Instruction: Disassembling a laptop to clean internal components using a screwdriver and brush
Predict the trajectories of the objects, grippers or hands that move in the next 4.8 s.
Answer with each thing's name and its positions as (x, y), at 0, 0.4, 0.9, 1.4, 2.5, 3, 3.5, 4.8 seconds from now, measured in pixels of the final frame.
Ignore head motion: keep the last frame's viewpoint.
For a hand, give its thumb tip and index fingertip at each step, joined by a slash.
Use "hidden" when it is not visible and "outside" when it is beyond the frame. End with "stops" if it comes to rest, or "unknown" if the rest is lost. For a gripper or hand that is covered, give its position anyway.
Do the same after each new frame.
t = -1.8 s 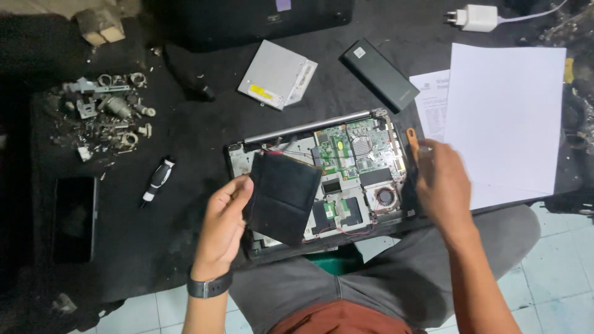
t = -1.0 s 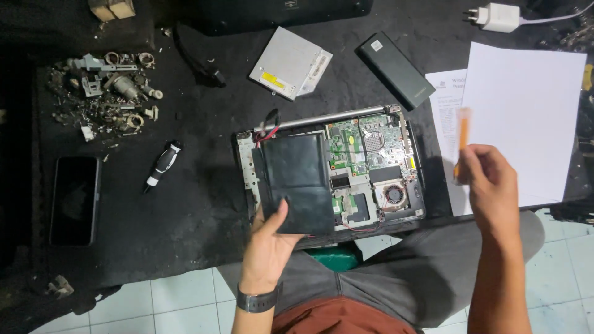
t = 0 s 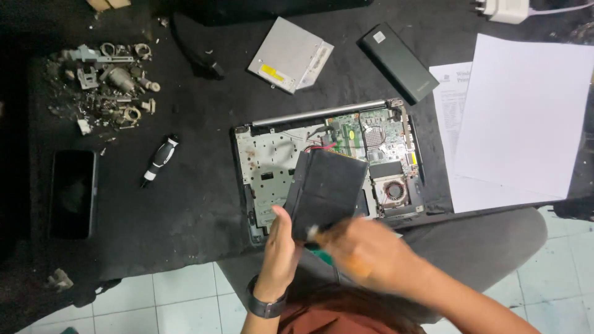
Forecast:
flat black laptop battery: (326, 196) (324, 203) (325, 204) (322, 191) (328, 194) (312, 182) (290, 177) (308, 182)
orange-handled brush: (342, 252) (363, 169) (356, 161) (346, 219) (365, 172) (356, 180) (367, 206) (329, 225)
left hand: (290, 218)/(283, 198) (290, 221)/(287, 202) (289, 219)/(286, 226) (288, 221)/(279, 199) (302, 204)/(312, 187) (289, 207)/(288, 192) (268, 210)/(290, 179) (273, 217)/(318, 200)
right hand: (325, 227)/(334, 233) (337, 189)/(345, 194) (337, 179)/(332, 180) (347, 214)/(348, 222) (352, 167)/(355, 168) (343, 187)/(341, 190) (347, 218)/(344, 224) (319, 231)/(316, 228)

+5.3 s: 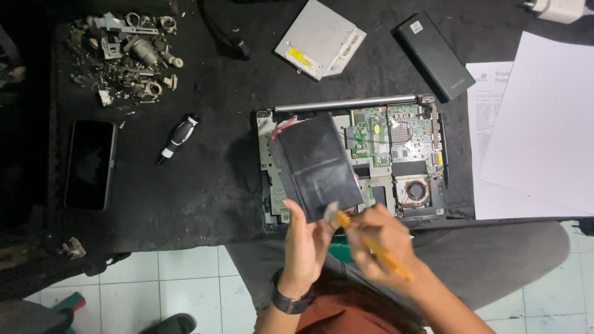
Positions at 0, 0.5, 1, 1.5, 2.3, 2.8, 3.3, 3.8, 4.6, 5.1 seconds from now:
flat black laptop battery: (317, 167) (336, 197) (316, 179) (328, 202) (319, 201) (329, 209) (344, 209) (325, 197) (337, 210) (334, 210)
orange-handled brush: (369, 242) (447, 148) (385, 236) (432, 174) (331, 259) (409, 184) (348, 226) (378, 228) (368, 188) (387, 190)
left hand: (286, 206)/(346, 211) (310, 229)/(306, 202) (293, 217)/(293, 188) (288, 200)/(293, 193) (280, 202)/(310, 164) (294, 202)/(334, 165) (318, 198)/(326, 166) (283, 189)/(317, 153) (314, 192)/(343, 166) (299, 194)/(340, 165)
right hand: (354, 233)/(358, 238) (437, 141)/(440, 151) (379, 225)/(379, 236) (418, 171)/(415, 187) (332, 233)/(319, 224) (396, 181)/(389, 173) (348, 211)/(342, 215) (369, 225)/(359, 222) (353, 195)/(337, 191) (375, 183)/(361, 191)

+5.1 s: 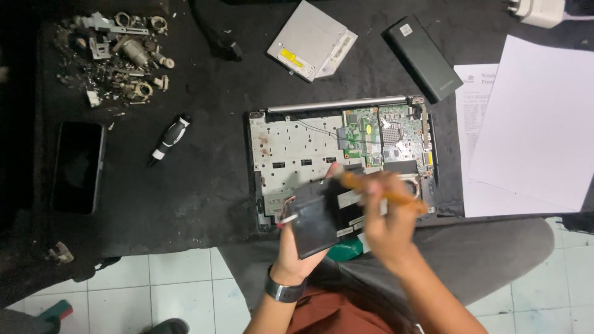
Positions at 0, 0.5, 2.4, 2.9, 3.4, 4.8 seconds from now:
flat black laptop battery: (329, 212) (308, 207) (329, 196) (335, 194) (334, 197) (340, 200)
orange-handled brush: (381, 192) (416, 169) hidden hidden (367, 194) (355, 197)
left hand: (294, 197)/(335, 167) (261, 191)/(311, 159) (291, 190)/(317, 174) (294, 189)/(314, 170) (281, 188)/(314, 167) (257, 200)/(296, 154)
right hand: (370, 185)/(356, 193) (411, 160)/(389, 173) unknown

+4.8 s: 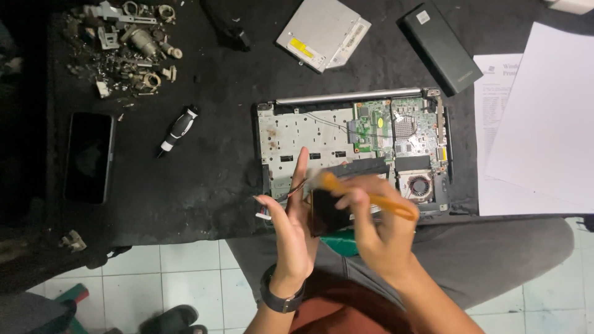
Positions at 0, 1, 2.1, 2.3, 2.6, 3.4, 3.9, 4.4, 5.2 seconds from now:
flat black laptop battery: (348, 198) (343, 201) (331, 8) (327, 26) (326, 34) (324, 40) stops
orange-handled brush: (364, 196) (387, 157) (449, 284) (449, 285) (442, 281) (435, 205) (430, 145) (421, 154) (420, 154)
left hand: (262, 198)/(303, 150) (295, 187)/(308, 154) outside (311, 5)/(312, 7) (304, 1)/(296, 19) (342, 184)/(347, 152) (333, 178)/(340, 157) (332, 179)/(339, 163) (330, 181)/(338, 166)
right hand: (351, 191)/(340, 186) (373, 152)/(360, 157) (456, 277)/(436, 287) (453, 276)/(427, 279) (445, 275)/(428, 275) (498, 203)/(470, 199) (413, 146)/(408, 136) (414, 140)/(405, 134) (445, 134)/(421, 132)

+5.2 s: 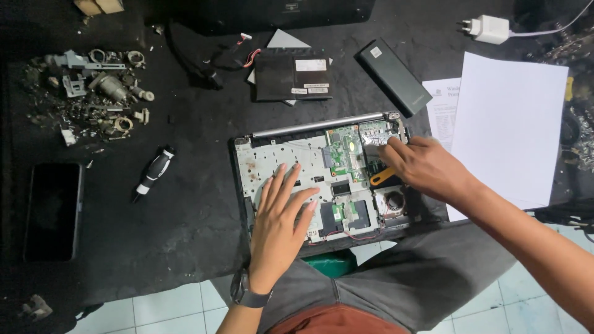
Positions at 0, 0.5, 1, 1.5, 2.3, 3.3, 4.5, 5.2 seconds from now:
orange-handled brush: (391, 171) (373, 183) (366, 244) (401, 180) (380, 181) hidden (369, 124) (385, 116)
thin black antenna wire: (321, 148) (312, 166) (302, 184) (318, 187) (312, 189) hidden (357, 79) (357, 79)
left hand: (313, 206)/(319, 190) (314, 204)/(318, 190) (320, 212)/(323, 204) (278, 199)/(281, 204) (268, 199)/(272, 207) (292, 199)/(299, 195) (290, 193)/(296, 197) (341, 135)/(329, 109)
right hand: (410, 151)/(389, 151) (379, 153)/(373, 158) (355, 227)/(352, 223) (387, 173)/(391, 167) (374, 186)/(376, 177) unknown

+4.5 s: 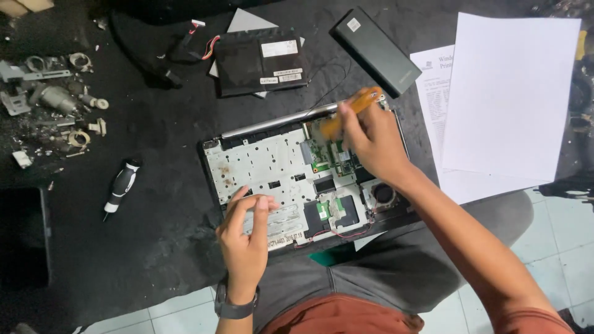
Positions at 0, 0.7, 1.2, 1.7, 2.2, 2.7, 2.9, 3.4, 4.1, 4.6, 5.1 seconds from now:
orange-handled brush: (345, 115) (363, 105) (340, 127) (355, 116) (368, 106) (367, 107) (364, 107) (346, 113) (339, 124) (366, 106) (364, 107)
left hand: (263, 203)/(272, 205) (317, 129)/(301, 101) (287, 125)/(287, 97) (299, 129)/(289, 100) (303, 132)/(289, 97) (303, 131)/(288, 97) (305, 131)/(290, 95) (285, 124)/(283, 102) (296, 124)/(293, 102) (306, 130)/(300, 98) (308, 129)/(304, 99)
right hand: (344, 106)/(341, 114) (365, 96)/(352, 100) (338, 116)/(330, 121) (357, 109)/(344, 119) (374, 95)/(361, 102) (372, 97)/(360, 104) (367, 99)/(356, 106) (340, 113)/(330, 118) (338, 110)/(330, 126) (367, 97)/(356, 103) (365, 99)/(351, 104)

